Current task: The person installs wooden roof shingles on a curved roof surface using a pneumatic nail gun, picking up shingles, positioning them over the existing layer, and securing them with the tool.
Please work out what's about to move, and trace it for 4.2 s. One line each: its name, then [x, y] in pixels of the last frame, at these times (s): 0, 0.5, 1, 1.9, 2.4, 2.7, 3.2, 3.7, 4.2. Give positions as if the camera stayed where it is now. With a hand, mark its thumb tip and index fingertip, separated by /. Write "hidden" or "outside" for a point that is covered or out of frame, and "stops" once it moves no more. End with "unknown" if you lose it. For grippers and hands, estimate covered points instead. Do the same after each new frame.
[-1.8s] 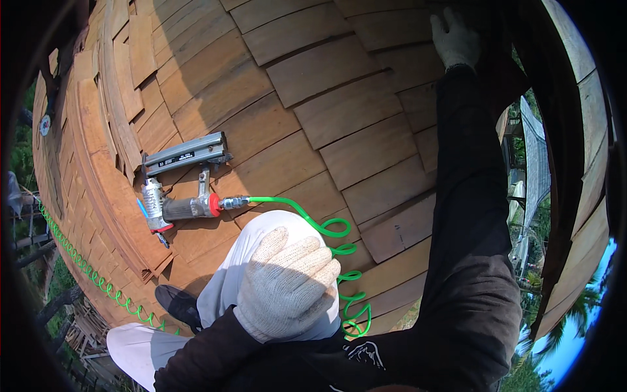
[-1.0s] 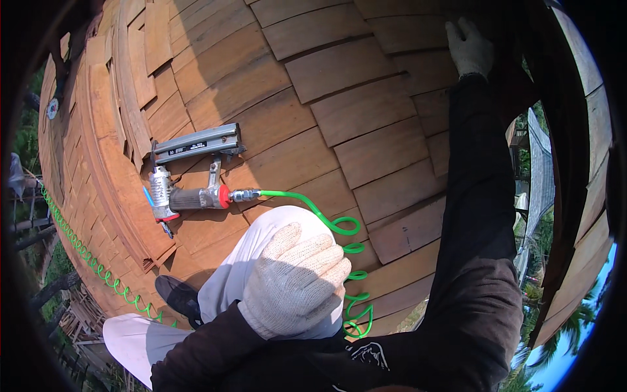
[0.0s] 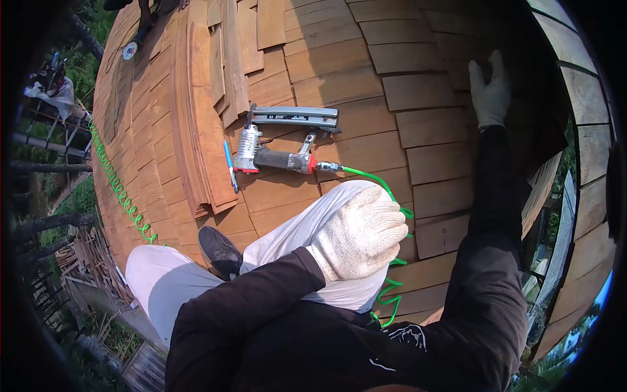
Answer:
pneumatic nail gun: [279, 143] [282, 138] [314, 106] [524, 98] [522, 90] [534, 98] [458, 62] [302, 146] [279, 155]
right hand: [469, 63]/[489, 53] [295, 165]/[268, 131] [328, 136]/[314, 94] [534, 71]/[528, 74] [529, 68]/[526, 71] [532, 68]/[530, 71] [473, 92]/[480, 60] [330, 162]/[295, 144] [314, 182]/[296, 158]

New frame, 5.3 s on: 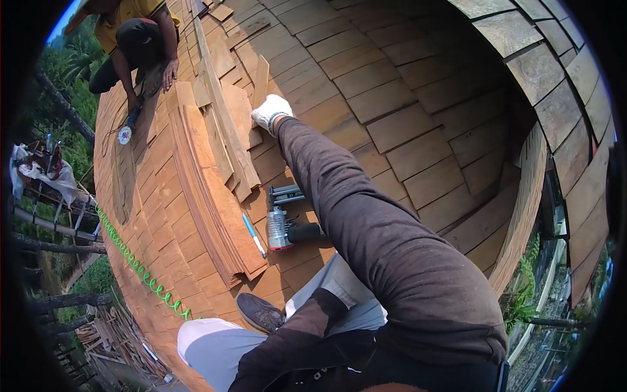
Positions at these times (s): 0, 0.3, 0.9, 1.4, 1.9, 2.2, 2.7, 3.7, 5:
narrow wooden shingle: [261, 80] [331, 71] [464, 91] [472, 90] [494, 102] [476, 95] [480, 94] hidden hidden
left hand: [388, 274]/[392, 253] [388, 269]/[395, 255] [390, 269]/[398, 257] [387, 271]/[396, 259] [391, 271]/[401, 258] [384, 270]/[393, 258] [387, 270]/[396, 259] [385, 274]/[397, 261] [385, 277]/[398, 264]
right hand: [255, 114]/[266, 106] [328, 95]/[334, 74] [460, 107]/[477, 105] [469, 104]/[486, 101] [501, 103]/[496, 103] [468, 103]/[475, 110] [471, 105]/[485, 103] [469, 104]/[482, 100] [468, 102]/[491, 100]

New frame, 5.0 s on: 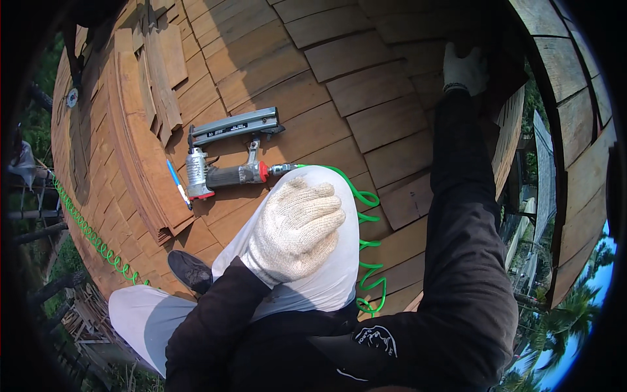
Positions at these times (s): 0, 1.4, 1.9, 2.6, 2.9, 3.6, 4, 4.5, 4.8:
pneumatic nail gun: [230, 157] [230, 157] [230, 157] [225, 154] [224, 149] stops
left hand: [322, 235]/[338, 219] [327, 238]/[342, 220] [329, 231]/[341, 216] [337, 226]/[340, 205] [333, 219]/[337, 200] [324, 225]/[330, 208] [315, 223]/[319, 209] [316, 226]/[321, 208] [319, 229]/[323, 209]
right hand: [450, 43]/[478, 48] [454, 46]/[473, 49] [461, 45]/[489, 54] [266, 182]/[240, 142] [255, 171]/[228, 146] [252, 173]/[228, 140] stops

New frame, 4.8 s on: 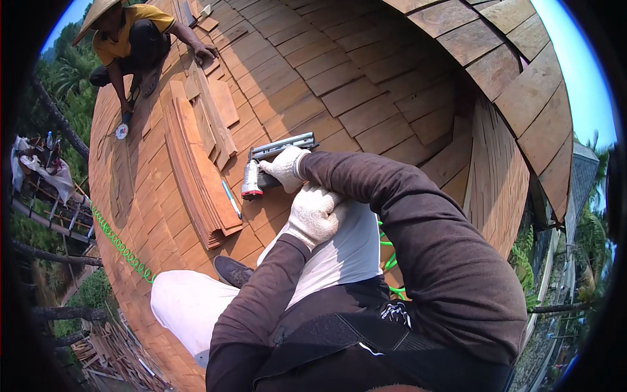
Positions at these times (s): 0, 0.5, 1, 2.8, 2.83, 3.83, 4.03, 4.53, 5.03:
left hand: [343, 208]/[345, 192] [347, 205]/[348, 193] [349, 206]/[349, 192] [348, 207]/[349, 192] [349, 207]/[350, 192] [344, 204]/[344, 194] [347, 201]/[345, 192] [304, 148]/[282, 108] [360, 201]/[357, 198]
right hand: [290, 185]/[267, 165] [291, 185]/[269, 165] [293, 183]/[269, 162] [295, 188]/[268, 162] [296, 188]/[269, 162] [284, 189]/[266, 167] [279, 174]/[272, 149] [291, 123]/[290, 43] [199, 51]/[203, 13]

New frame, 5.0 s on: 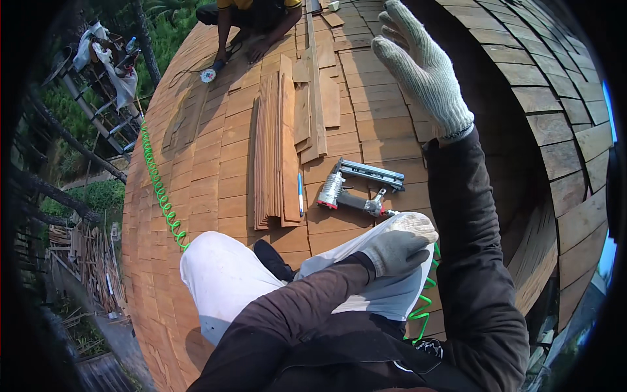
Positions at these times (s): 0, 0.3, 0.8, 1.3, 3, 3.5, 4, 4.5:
pneumatic nail gun: [357, 189] [357, 189] [357, 183] [414, 125] [524, 168] stops
right hand: [379, 56]/[385, 18] [356, 169]/[367, 158] [360, 202]/[345, 172] [422, 153]/[425, 151] [527, 160]/[524, 167] stops

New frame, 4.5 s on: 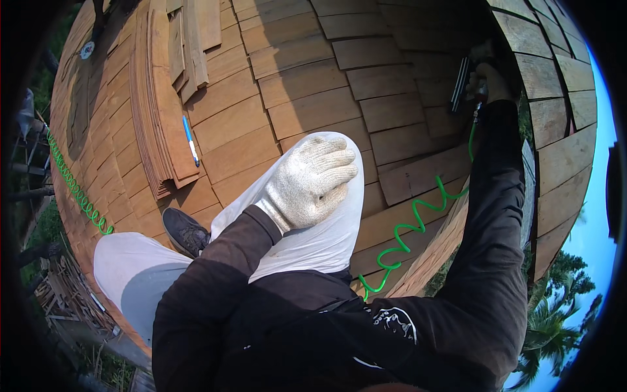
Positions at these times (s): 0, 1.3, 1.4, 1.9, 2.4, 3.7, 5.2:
pneumatic nail gun: [471, 78] [414, 49] [361, 65] [307, 85] [257, 104] [251, 113] [251, 113]
angle-cut wooden shingle: outside outside outside outside outside outside [379, 92]
left hand: [338, 187]/[352, 173] [336, 184]/[350, 170] [337, 184]/[350, 169] [353, 180]/[359, 165] [342, 189]/[344, 178] [187, 122]/[154, 106] [335, 121]/[330, 104]
right hand: [477, 64]/[473, 71] [418, 77]/[422, 58] [380, 93]/[379, 58] [317, 122]/[294, 83] [248, 108]/[245, 92] [189, 1]/outside [378, 111]/[392, 88]

